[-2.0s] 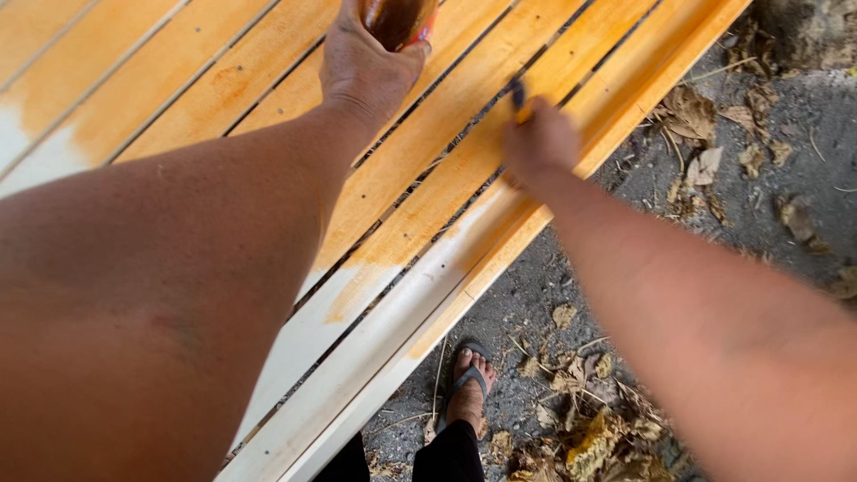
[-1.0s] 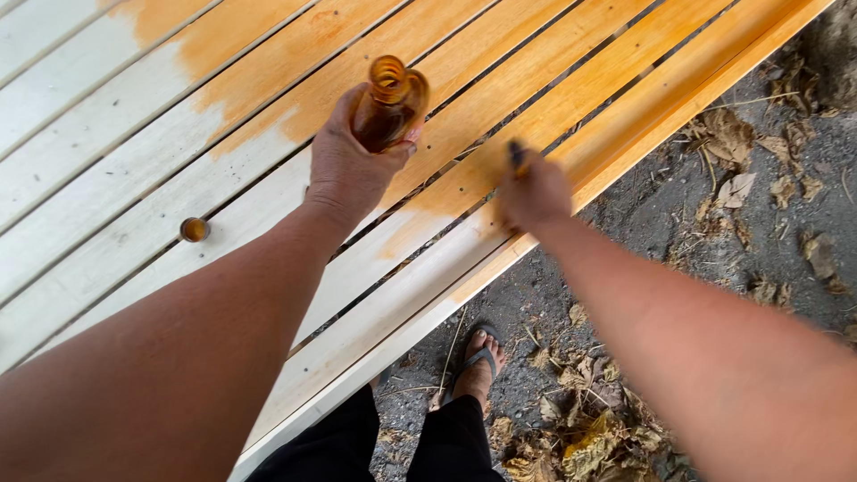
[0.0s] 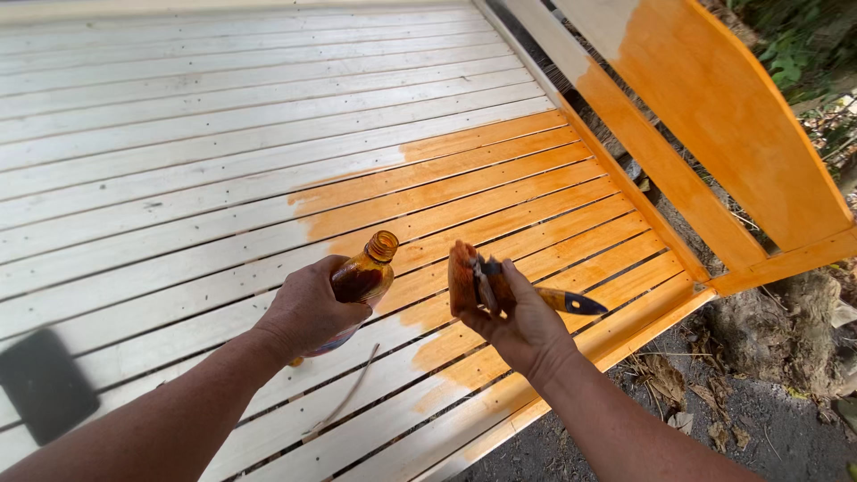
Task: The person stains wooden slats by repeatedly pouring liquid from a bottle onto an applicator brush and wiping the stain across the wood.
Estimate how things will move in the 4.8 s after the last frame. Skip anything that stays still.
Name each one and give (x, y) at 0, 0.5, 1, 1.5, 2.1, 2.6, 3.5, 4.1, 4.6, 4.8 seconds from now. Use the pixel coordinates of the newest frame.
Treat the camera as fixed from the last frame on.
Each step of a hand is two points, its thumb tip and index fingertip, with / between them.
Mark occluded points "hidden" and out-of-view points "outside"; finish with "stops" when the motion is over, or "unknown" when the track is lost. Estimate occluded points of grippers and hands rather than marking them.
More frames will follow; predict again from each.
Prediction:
amber glass stain bottle with red label: (354, 287) (311, 238) (272, 238) (228, 272) (210, 274) (148, 296) hidden hidden hidden hidden
orange and blue brush wrapped with a stained rag: (506, 289) (448, 210) (381, 181) (294, 208) (208, 239) (111, 278) (124, 267) (147, 268) (150, 261) (149, 258)
black smartphone: (47, 384) (47, 384) (47, 384) (47, 384) (47, 384) (47, 384) (47, 384) (9, 328) hidden hidden
left hand: (374, 311)/(358, 272) (316, 268)/(315, 225) (274, 270)/(263, 243) (252, 299)/(233, 249) (234, 296)/(214, 255) (185, 288)/(170, 274) (176, 397)/(176, 380) (89, 379)/(88, 383) (90, 405)/(60, 410) (95, 418)/(59, 431)
right hand: (504, 263)/(477, 268) (441, 175)/(424, 187) (360, 152)/(359, 173) (260, 175)/(270, 194) (179, 229)/(196, 228) (89, 288)/(90, 264) (96, 270)/(105, 247) (125, 282)/(130, 248) (129, 272)/(134, 239) (128, 272)/(129, 241)

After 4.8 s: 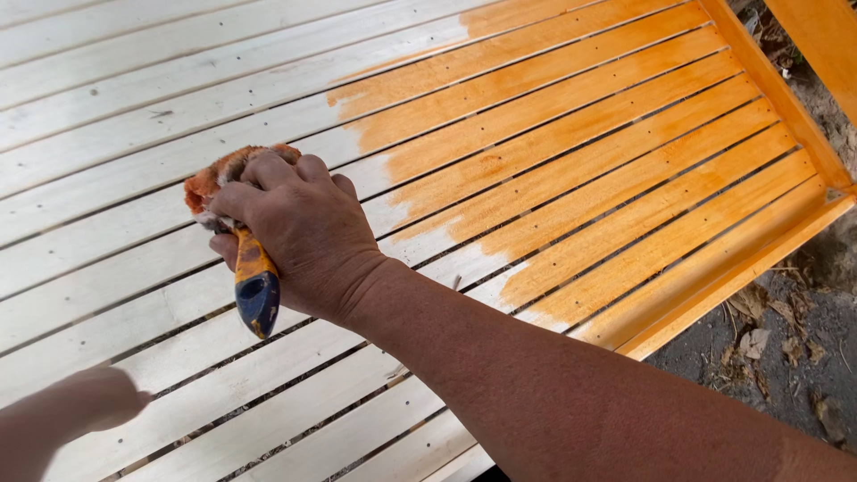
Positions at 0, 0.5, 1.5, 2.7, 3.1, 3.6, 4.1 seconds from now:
amber glass stain bottle with red label: hidden hidden (221, 229) (100, 200) (131, 196) (133, 216) (133, 216)
orange and blue brush wrapped with a stained rag: (244, 234) (229, 228) (325, 120) (326, 164) (294, 161) (238, 165) (259, 168)
left hand: (173, 388)/(137, 401) (224, 221)/(265, 225) (264, 258)/(231, 211) (156, 209)/(96, 187) (183, 202)/(114, 186) (191, 236)/(120, 246) (201, 235)/(126, 241)
right hand: (222, 254)/(216, 213) (212, 246)/(209, 201) (279, 98)/(294, 111) (304, 132)/(313, 159) (270, 154)/(283, 148) (240, 178)/(224, 163) (251, 173)/(241, 160)

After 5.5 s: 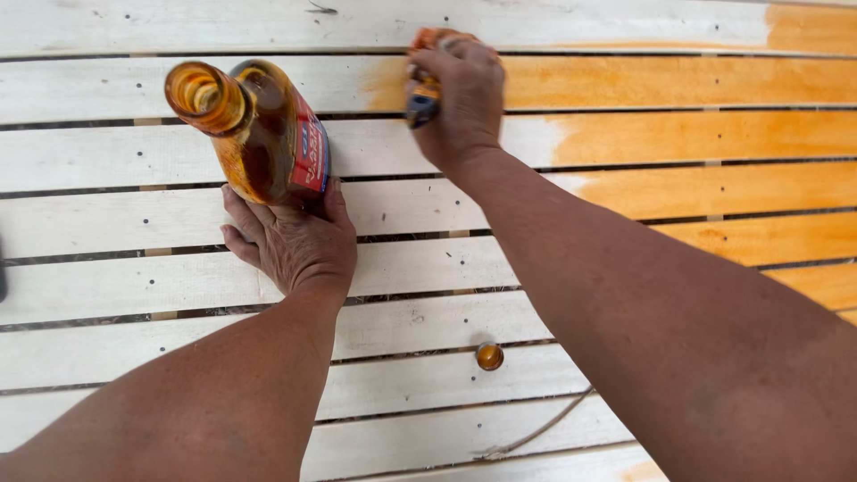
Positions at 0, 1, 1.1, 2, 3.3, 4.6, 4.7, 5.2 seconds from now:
amber glass stain bottle with red label: (268, 137) (268, 137) (268, 137) (268, 137) (207, 187) (304, 262) (338, 250) (201, 224)
orange and blue brush wrapped with a stained rag: (428, 80) (593, 133) (662, 127) (410, 182) (456, 251) (611, 278) (638, 269) (611, 227)
left hand: (339, 190)/(251, 159) (327, 186)/(229, 171) (334, 191)/(246, 170) (328, 178)/(242, 157) (293, 236)/(254, 201) (284, 328)/(289, 241) (336, 328)/(298, 230) (267, 279)/(214, 222)
right hand: (421, 82)/(415, 69) (574, 122)/(569, 101) (626, 122)/(629, 103) (395, 188)/(395, 166) (437, 266)/(429, 249) (627, 248)/(565, 240) (678, 240)/(578, 215) (603, 202)/(583, 202)

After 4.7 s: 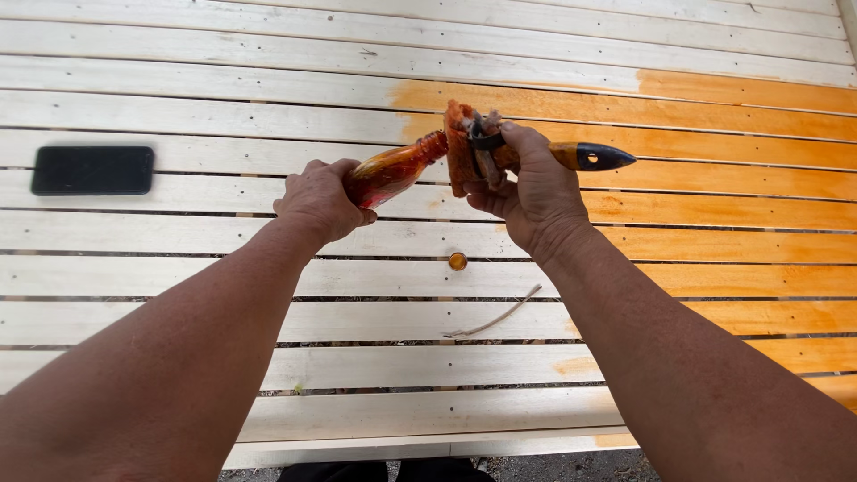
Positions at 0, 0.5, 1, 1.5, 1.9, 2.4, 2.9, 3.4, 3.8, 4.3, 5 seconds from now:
amber glass stain bottle with red label: (380, 178) (313, 163) (295, 170) (284, 172) (294, 172) (295, 170) (289, 171) (302, 179) (306, 181) (298, 169) (307, 156)
orange and blue brush wrapped with a stained rag: (512, 153) (542, 186) (360, 198) (546, 181) (450, 175) (394, 176) (597, 210) (486, 223) (409, 220) (491, 247) (405, 274)
left hand: (375, 223)/(360, 170) (340, 198)/(316, 169) (323, 193)/(293, 170) (311, 197)/(282, 180) (317, 200)/(291, 182) (317, 200)/(289, 184) (310, 198)/(278, 182) (322, 204)/(293, 185) (327, 207)/(294, 183) (323, 202)/(294, 176) (70, 202)/(90, 217)
right hand: (511, 124)/(491, 138) (533, 167)/(527, 175) (349, 202)/(346, 185) (543, 169)/(536, 168) (444, 178)/(438, 166) (389, 186)/(388, 176) (588, 200)/(584, 193) (478, 226)/(475, 210) (406, 228)/(403, 218) (480, 245)/(479, 239) (394, 282)/(388, 265)

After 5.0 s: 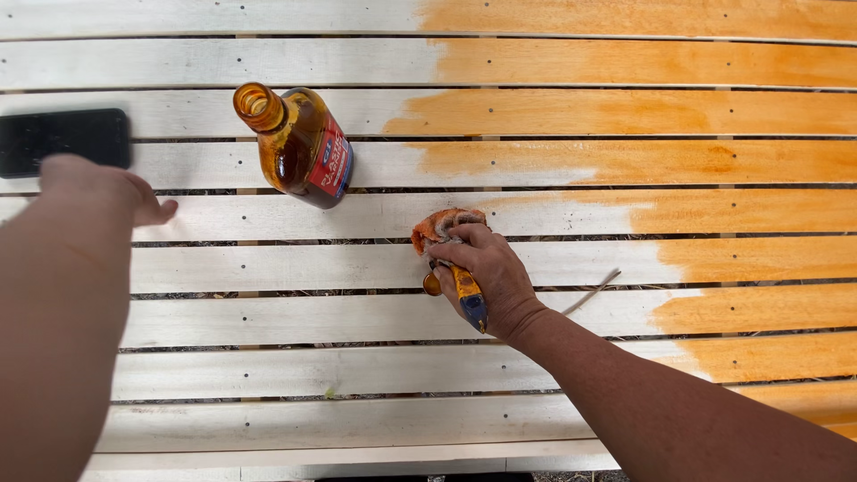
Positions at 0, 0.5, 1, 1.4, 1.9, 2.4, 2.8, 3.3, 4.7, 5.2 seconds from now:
amber glass stain bottle with red label: (303, 150) (303, 150) (303, 150) (373, 142) (324, 153) (389, 194) (456, 197) (467, 173) (327, 144) (337, 147)
orange and blue brush wrapped with a stained rag: (453, 261) (463, 254) (678, 201) (443, 247) (637, 213) (592, 199) (641, 174) (643, 167) (644, 175) (428, 198)
black smartphone: (63, 141) hidden hidden hidden hidden outside stops
left hand: (68, 183)/(100, 195) (89, 150)/(79, 201) (208, 251)/(129, 216) (393, 163)/(323, 121) (344, 167)/(298, 134) (397, 209)/(368, 137) (417, 214)/(426, 142) (414, 191)/(424, 140) (342, 171)/(310, 150) (349, 176)/(320, 148)
right hand: (439, 271)/(432, 250) (448, 267)/(440, 246) (662, 193)/(663, 175) (434, 257)/(426, 239) (622, 214)/(630, 202) (594, 166)/(560, 178) (680, 130)/(621, 140) (645, 123)/(609, 151) (634, 175)/(635, 160) (415, 202)/(411, 187)

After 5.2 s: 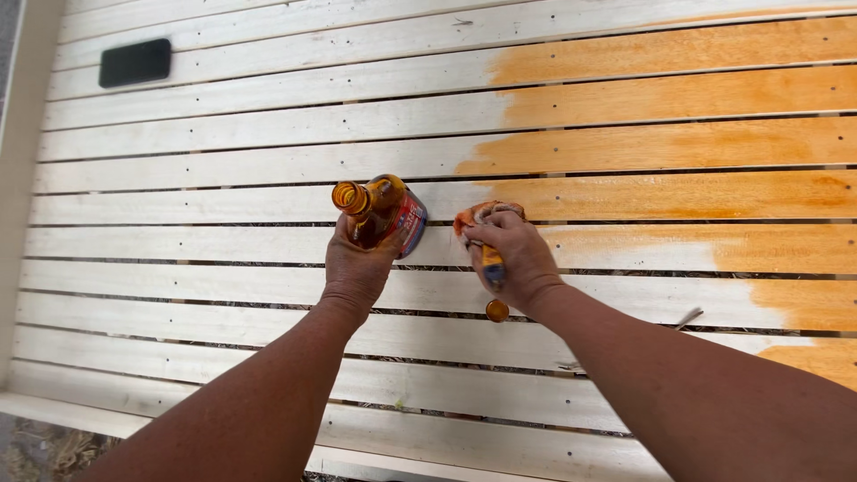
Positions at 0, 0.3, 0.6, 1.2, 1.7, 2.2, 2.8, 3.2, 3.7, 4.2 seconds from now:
orange and blue brush wrapped with a stained rag: (485, 241) (716, 202) (539, 198) (677, 176) (679, 167) (686, 173) (847, 197) (537, 240) (723, 218) (592, 238)
right hand: (472, 246)/(468, 232) (688, 213)/(684, 196) (529, 204)/(530, 197) (669, 165)/(654, 168) (664, 164)/(659, 167) (664, 164)/(657, 159) (832, 194)/(820, 188) (534, 246)/(529, 235) (711, 208)/(702, 209) (584, 249)/(581, 233)

